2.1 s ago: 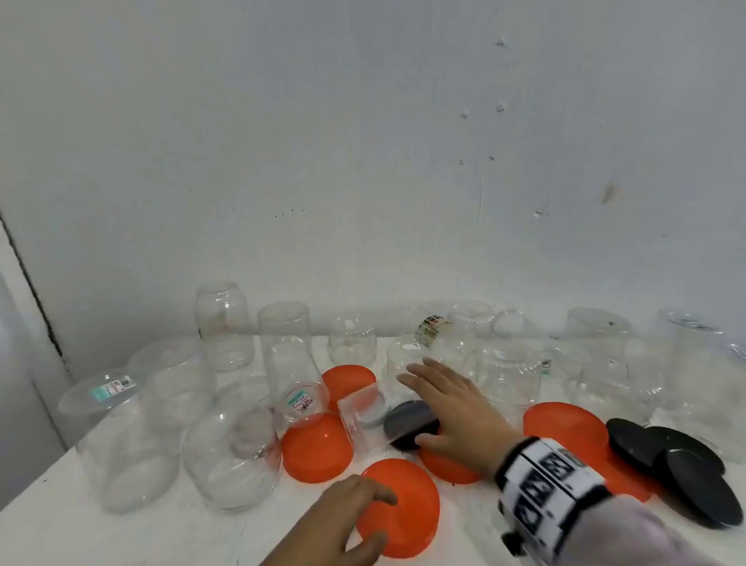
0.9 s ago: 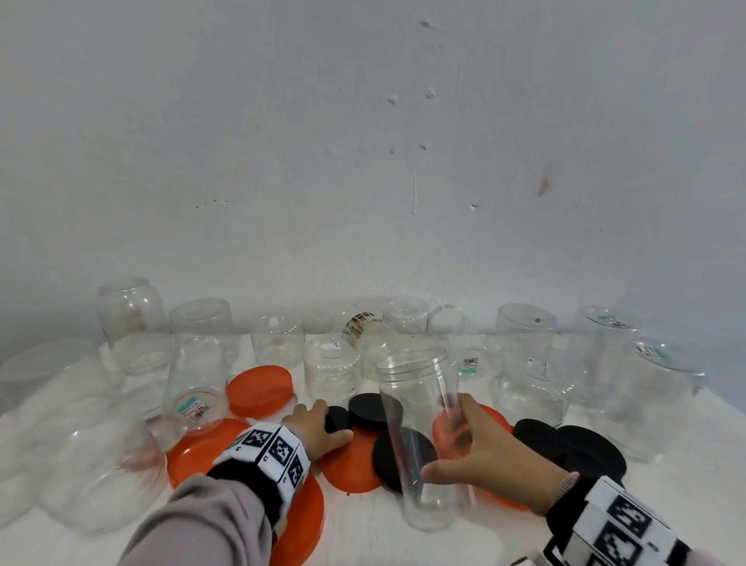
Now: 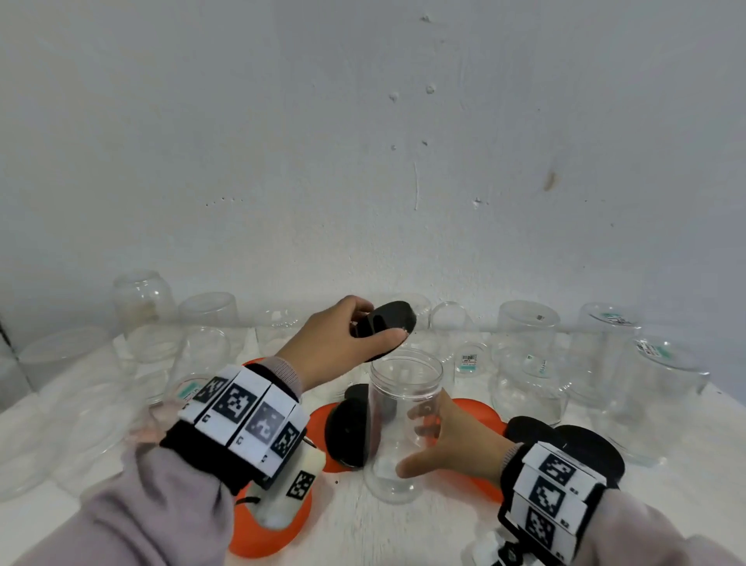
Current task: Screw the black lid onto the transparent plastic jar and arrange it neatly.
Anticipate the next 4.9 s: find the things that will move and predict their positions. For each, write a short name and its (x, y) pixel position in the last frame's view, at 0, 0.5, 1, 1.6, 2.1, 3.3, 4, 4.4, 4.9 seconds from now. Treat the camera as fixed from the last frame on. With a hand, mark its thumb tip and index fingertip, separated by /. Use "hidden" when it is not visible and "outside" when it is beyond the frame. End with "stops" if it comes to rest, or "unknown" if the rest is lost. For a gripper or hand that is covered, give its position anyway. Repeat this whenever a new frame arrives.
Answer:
tall transparent plastic jar: (401, 427) (404, 443) (407, 448) (406, 449) stops
black screw lid: (386, 321) (411, 359) (413, 381) stops
left hand: (405, 330)/(380, 306) (430, 377)/(410, 335) (433, 406)/(410, 334) (423, 450)/(399, 373) (422, 445)/(396, 371) (425, 447)/(400, 373) (426, 448)/(400, 374) (425, 448)/(400, 376) (421, 441)/(399, 375)
right hand: (393, 470)/(409, 395) (403, 459)/(409, 388) (406, 471)/(409, 382) (403, 413)/(384, 335) (403, 417)/(360, 364) (371, 413)/(383, 367) (400, 427)/(366, 367) (371, 412)/(385, 367) (374, 414)/(373, 368)

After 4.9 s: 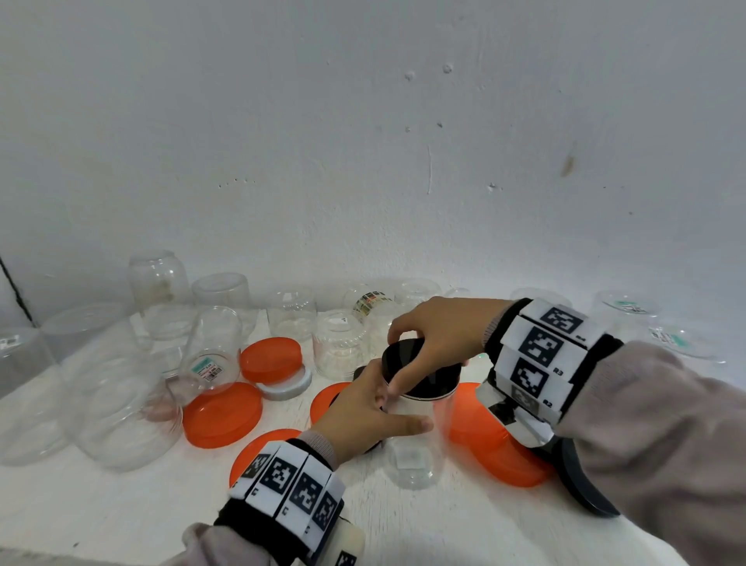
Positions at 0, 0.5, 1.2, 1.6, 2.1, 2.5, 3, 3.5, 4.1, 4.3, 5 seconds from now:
right hand: (384, 391)/(383, 348) (395, 399)/(381, 350) (384, 390)/(383, 349) (402, 400)/(372, 355) (409, 400)/(372, 352) (398, 400)/(378, 344) (390, 396)/(384, 342) (386, 391)/(390, 342) (408, 401)/(376, 344) (405, 399)/(375, 348) (389, 391)/(385, 341)

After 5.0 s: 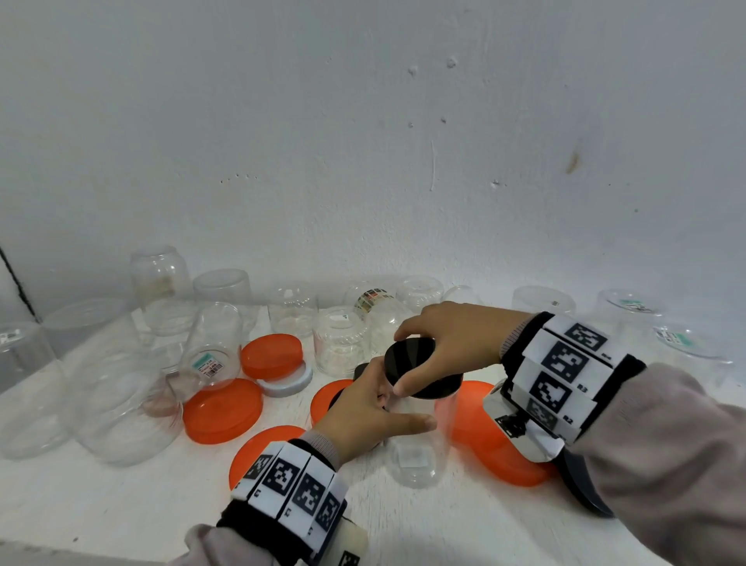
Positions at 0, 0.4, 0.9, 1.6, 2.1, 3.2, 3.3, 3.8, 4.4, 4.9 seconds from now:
tall transparent plastic jar: (418, 431) (419, 431) (418, 432) (417, 431) (475, 408) (658, 321) (653, 320) (645, 308) (637, 317) (637, 317)
black screw lid: (423, 368) (423, 368) (420, 370) (421, 371) (512, 341) (673, 282) (667, 282) (655, 274) stops
transparent plastic jar with label: (684, 354) (684, 354) (684, 354) (684, 354) (684, 354) (684, 354) (684, 354) (684, 354) (704, 381) (713, 342)
black screw lid: hidden hidden hidden hidden (370, 418) (374, 398) (381, 392) (413, 379) (439, 362) (405, 360)
left hand: (435, 422)/(412, 362) (436, 423)/(410, 359) (438, 423)/(416, 358) (437, 429)/(419, 358) (391, 442)/(386, 381) (401, 422)/(377, 377) (413, 419)/(384, 373) (444, 400)/(415, 356) (472, 381)/(443, 343) (430, 372)/(411, 345)
right hand: (390, 387)/(386, 338) (406, 399)/(375, 345) (391, 388)/(380, 339) (397, 389)/(390, 337) (490, 364)/(476, 294) (659, 303)/(677, 279) (656, 301)/(674, 283) (659, 302)/(656, 276) (659, 355)/(663, 330) (681, 342)/(677, 294)

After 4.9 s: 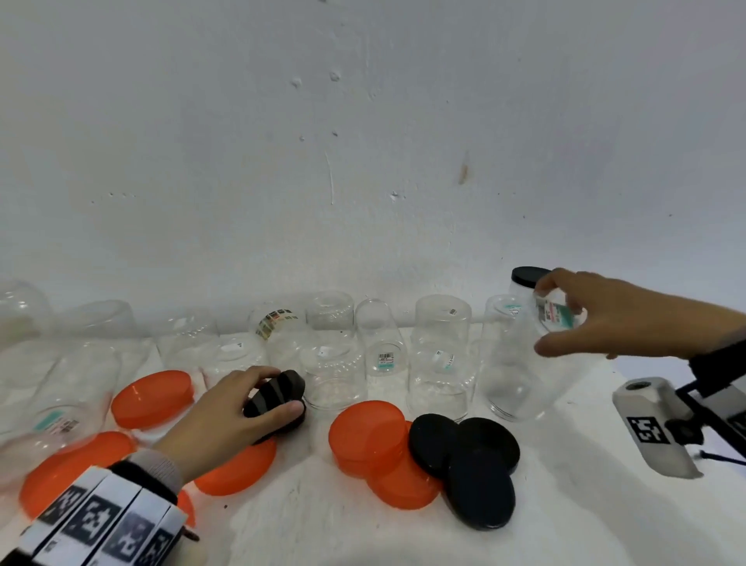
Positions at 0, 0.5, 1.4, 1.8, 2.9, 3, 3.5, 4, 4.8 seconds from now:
transparent plastic jar with label: (537, 356) (338, 396) (265, 454) (276, 448) (263, 464) (255, 466) (261, 467) stops
black screw lid: (275, 396) (199, 379) (183, 357) (204, 367) (263, 396) stops
left hand: (296, 409)/(289, 375) (209, 373)/(227, 355) (191, 348)/(210, 323) (217, 374)/(232, 335) (274, 449)/(255, 337) (264, 469)/(245, 353) (279, 465)/(266, 377) (280, 463)/(268, 381) (281, 463)/(264, 384)
right hand: (529, 352)/(529, 303) (379, 411)/(391, 359) (278, 521)/(289, 438) (281, 512)/(287, 426) (284, 493)/(295, 402) (289, 467)/(299, 372) (247, 428)/(227, 361) (207, 430)/(263, 377) (238, 434)/(230, 375)

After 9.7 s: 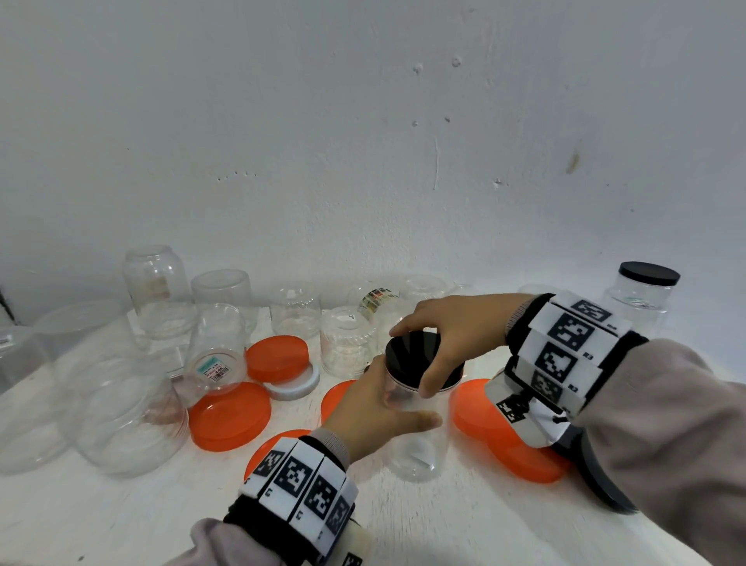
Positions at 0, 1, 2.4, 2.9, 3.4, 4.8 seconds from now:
right hand: (412, 393)/(386, 334) (407, 393)/(391, 332) (398, 384)/(400, 340) (406, 391)/(383, 340) stops

